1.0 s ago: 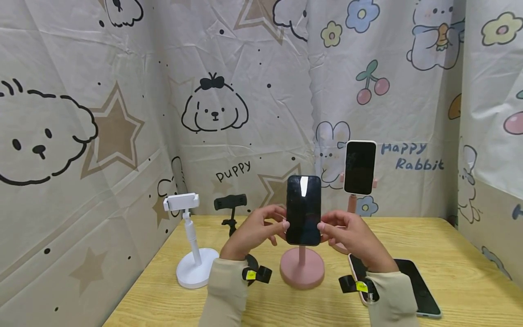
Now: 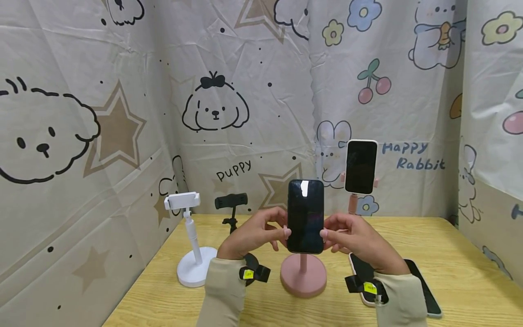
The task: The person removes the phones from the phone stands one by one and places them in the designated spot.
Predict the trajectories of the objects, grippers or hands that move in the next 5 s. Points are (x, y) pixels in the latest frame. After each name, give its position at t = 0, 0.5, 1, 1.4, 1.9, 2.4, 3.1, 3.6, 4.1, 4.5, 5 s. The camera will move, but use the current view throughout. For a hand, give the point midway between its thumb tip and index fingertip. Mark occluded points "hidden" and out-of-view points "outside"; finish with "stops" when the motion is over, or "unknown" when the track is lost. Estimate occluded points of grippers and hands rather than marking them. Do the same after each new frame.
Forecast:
right hand: (314, 227) (314, 226) (311, 213) (307, 209) (305, 202) stops

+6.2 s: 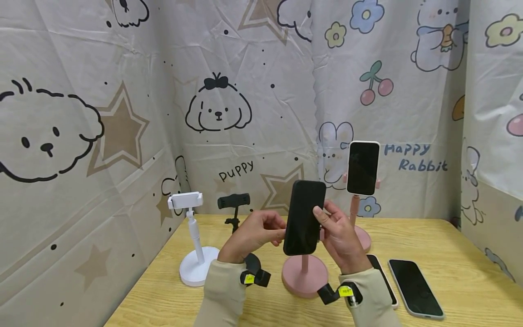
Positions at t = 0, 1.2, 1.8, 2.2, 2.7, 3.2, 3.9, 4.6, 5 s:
black phone: (305, 218) (317, 214) (343, 206) (346, 210) (344, 222) (342, 239) (340, 258) (341, 267) (340, 277)
short pink phone stand: (305, 263) (304, 260) (297, 253) (293, 250) (289, 249) stops
left hand: (282, 228) (282, 226) (272, 223) (266, 221) (261, 220) stops
right hand: (306, 202) (318, 197) (343, 193) (344, 195) (340, 208) (338, 225) (335, 234) (334, 243) (335, 248)

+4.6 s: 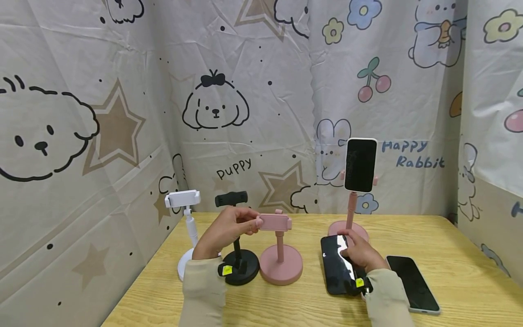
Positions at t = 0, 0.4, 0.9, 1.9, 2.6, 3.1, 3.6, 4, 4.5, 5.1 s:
black phone: (338, 264) (338, 274) (338, 275) (337, 276) (340, 269) stops
short pink phone stand: (280, 248) (281, 248) (281, 248) (281, 248) (288, 240) stops
left hand: (257, 218) (258, 218) (257, 218) (257, 218) (256, 212) (253, 203) (266, 199) (301, 211) (339, 209) (329, 182)
right hand: (331, 240) (333, 245) (338, 250) (336, 248) (340, 235) (345, 224) (352, 212) (358, 200) (364, 194) (365, 187)

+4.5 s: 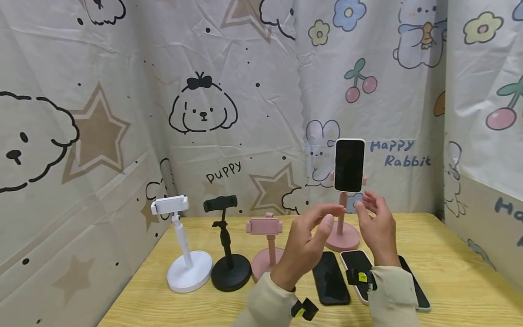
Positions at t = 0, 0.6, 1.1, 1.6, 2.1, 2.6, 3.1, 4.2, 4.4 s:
phone in white case: (349, 165) (349, 165) (349, 165) (349, 165) (348, 166) (347, 166) (352, 160) (352, 187) (344, 194)
tall pink phone stand: (342, 211) (342, 211) (342, 211) (342, 211) (341, 211) (342, 211) (340, 207) (332, 254) (325, 264)
left hand: (329, 211) (318, 183) (319, 170) (324, 168) (324, 168) (324, 168) (325, 163) (319, 201) (313, 208)
right hand: (353, 195) (355, 188) (353, 178) (351, 173) (350, 174) (349, 175) (355, 173) (359, 196) (352, 203)

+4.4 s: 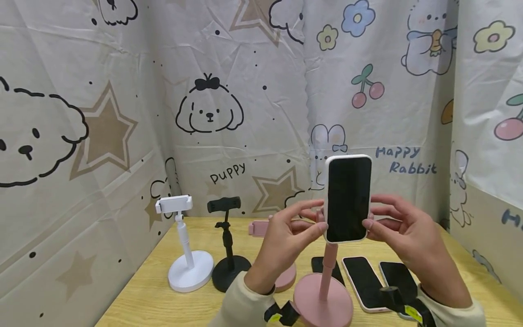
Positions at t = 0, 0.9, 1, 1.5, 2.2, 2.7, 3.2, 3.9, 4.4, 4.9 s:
phone in white case: (348, 199) (305, 241) (304, 243) (304, 248) (307, 248) (306, 247) (310, 254) (304, 255) (295, 262) (314, 257)
tall pink phone stand: (328, 269) (298, 306) (298, 307) (297, 309) (298, 309) (298, 309) (300, 312) (300, 312) (301, 315) (300, 320)
left hand: (316, 212) (280, 259) (280, 260) (280, 262) (276, 259) stops
right hand: (356, 208) (320, 257) (320, 260) (320, 264) (312, 244) (308, 239) (312, 242) (306, 242) (300, 248) (314, 237)

